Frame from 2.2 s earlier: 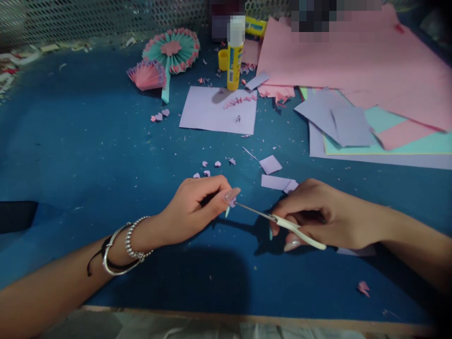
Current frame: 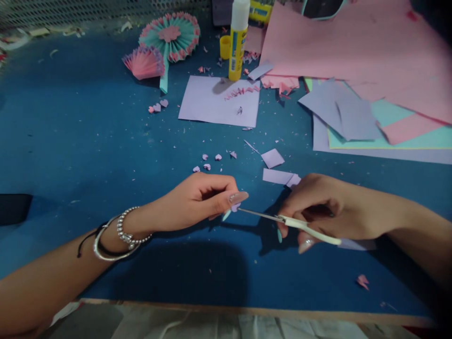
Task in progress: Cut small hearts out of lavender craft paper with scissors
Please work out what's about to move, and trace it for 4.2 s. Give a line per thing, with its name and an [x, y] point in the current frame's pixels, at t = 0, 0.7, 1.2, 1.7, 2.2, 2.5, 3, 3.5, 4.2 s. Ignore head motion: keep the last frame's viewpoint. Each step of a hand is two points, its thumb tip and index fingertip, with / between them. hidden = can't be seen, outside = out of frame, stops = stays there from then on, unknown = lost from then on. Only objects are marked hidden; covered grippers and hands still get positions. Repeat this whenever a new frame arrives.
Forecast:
white-handled scissors: [287, 221] [286, 217] [284, 217] [287, 219] [287, 220] [285, 218] [278, 210] [268, 215] [268, 216]
small folded lavender paper heart: [235, 206] [234, 200] [235, 201] [234, 206] [235, 204] [235, 201] [228, 187] [227, 192] [227, 196]
left hand: [247, 196]/[223, 214] [243, 188]/[223, 207] [244, 189]/[223, 209] [243, 193]/[222, 213] [243, 192]/[223, 212] [241, 190]/[223, 209] [227, 176]/[220, 197] [229, 184]/[223, 202] [228, 186]/[226, 205]
right hand: [297, 240]/[287, 243] [293, 236]/[280, 235] [294, 239]/[281, 237] [296, 240]/[282, 239] [295, 239]/[281, 240] [293, 235]/[280, 238] [278, 231]/[273, 226] [271, 233]/[267, 227] [273, 232]/[270, 230]

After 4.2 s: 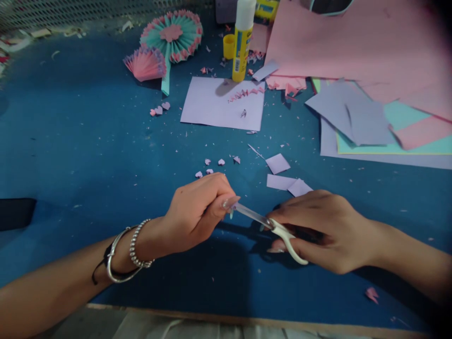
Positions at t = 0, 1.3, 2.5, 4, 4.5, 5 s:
white-handled scissors: [273, 225] [271, 223] [271, 223] [276, 220] [275, 222] [294, 204]
small folded lavender paper heart: [232, 207] [232, 205] [231, 204] [229, 198] [231, 199] [218, 184]
left hand: [233, 197]/[230, 215] [230, 195]/[231, 213] [231, 194]/[230, 213] [228, 188]/[225, 208] [232, 190]/[227, 208] [212, 165]/[203, 179]
right hand: [278, 243]/[275, 240] [281, 237]/[270, 237] [277, 238]/[270, 234] [284, 235]/[273, 234] [283, 236]/[274, 235] [287, 222]/[286, 215]

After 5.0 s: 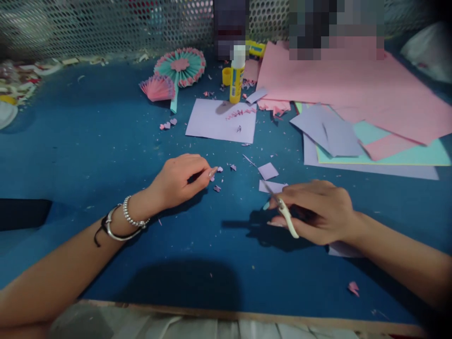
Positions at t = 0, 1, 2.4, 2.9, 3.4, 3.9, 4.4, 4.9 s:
white-handled scissors: [280, 203] [306, 168] [330, 139] [343, 148] [381, 144] [343, 162] [343, 167] [310, 184]
left hand: [212, 171]/[205, 183] [210, 173]/[209, 165] [240, 241]/[242, 195] outside [279, 205]/[276, 182] [268, 206]/[272, 177] [274, 200]/[285, 187] [254, 191]/[256, 176]
right hand: [275, 219]/[273, 213] [284, 181]/[284, 173] [312, 160]/[298, 156] [326, 164]/[310, 158] [361, 147]/[344, 148] [316, 177]/[309, 169] [311, 179]/[307, 169] [296, 200]/[288, 193]

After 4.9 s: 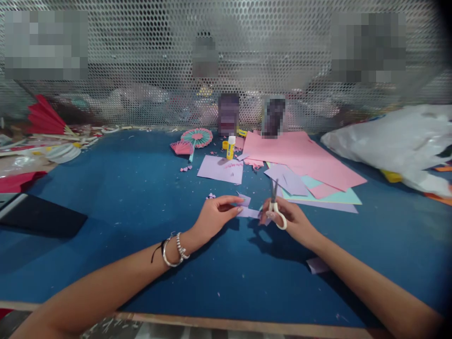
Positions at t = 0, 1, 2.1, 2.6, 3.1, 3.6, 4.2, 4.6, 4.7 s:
white-handled scissors: [274, 206] [266, 235] [266, 237] [268, 239] [268, 239] [267, 239] [264, 237] [264, 237] [267, 227]
left hand: [242, 210]/[244, 202] [242, 227]/[249, 210] [244, 233]/[251, 214] [245, 236]/[252, 217] [244, 235]/[252, 216] [244, 235]/[252, 217] [244, 233]/[252, 215] [243, 232]/[250, 212] [242, 229]/[248, 207]
right hand: [267, 215]/[264, 213] [266, 249]/[274, 250] [265, 250]/[275, 252] [265, 253]/[276, 255] [267, 255]/[277, 255] [266, 255]/[276, 255] [264, 252]/[276, 253] [266, 250]/[277, 253] [268, 239]/[274, 242]

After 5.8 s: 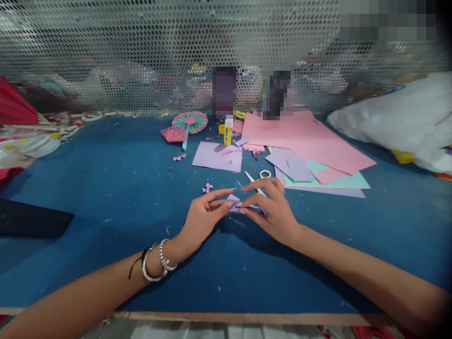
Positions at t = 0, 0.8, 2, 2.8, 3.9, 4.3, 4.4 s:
left hand: [234, 204]/[233, 190] [237, 206]/[234, 191] [238, 208]/[244, 202] [234, 202]/[241, 204] [238, 207]/[235, 221] [239, 203]/[238, 213] [239, 202]/[239, 209]
right hand: [244, 207]/[242, 206] [244, 203]/[243, 201] [242, 203]/[239, 203] [242, 198]/[247, 203] [246, 216]/[244, 216] [246, 210]/[242, 212] [244, 209]/[241, 211]

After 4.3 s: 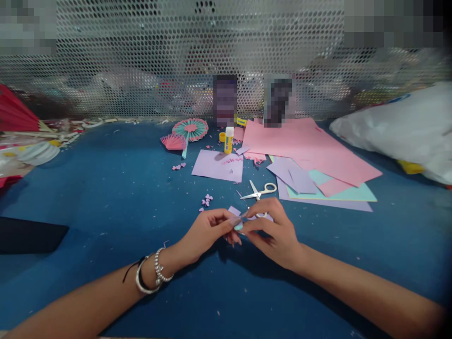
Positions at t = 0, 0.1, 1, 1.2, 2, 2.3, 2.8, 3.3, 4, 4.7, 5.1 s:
small lavender paper cutting: [239, 223] [238, 222] [239, 237] [240, 235] [242, 232] [243, 235] [241, 224] [235, 221] [237, 238] [240, 237] [239, 232]
left hand: [240, 220]/[239, 229] [239, 218]/[240, 225] [241, 236]/[236, 244] [242, 235]/[241, 236] [240, 230]/[244, 241] [242, 233]/[243, 241] [239, 226]/[244, 224] [235, 220]/[239, 230] [242, 230]/[239, 246] [241, 233]/[243, 248] [240, 235]/[243, 243]
right hand: [247, 227]/[243, 231] [246, 226]/[242, 229] [241, 241]/[243, 237] [241, 239]/[245, 232] [244, 236]/[249, 231] [245, 244]/[251, 231] [249, 228]/[244, 225] [243, 235]/[238, 224] [242, 257]/[240, 245] [248, 240]/[245, 240] [244, 233]/[243, 228]

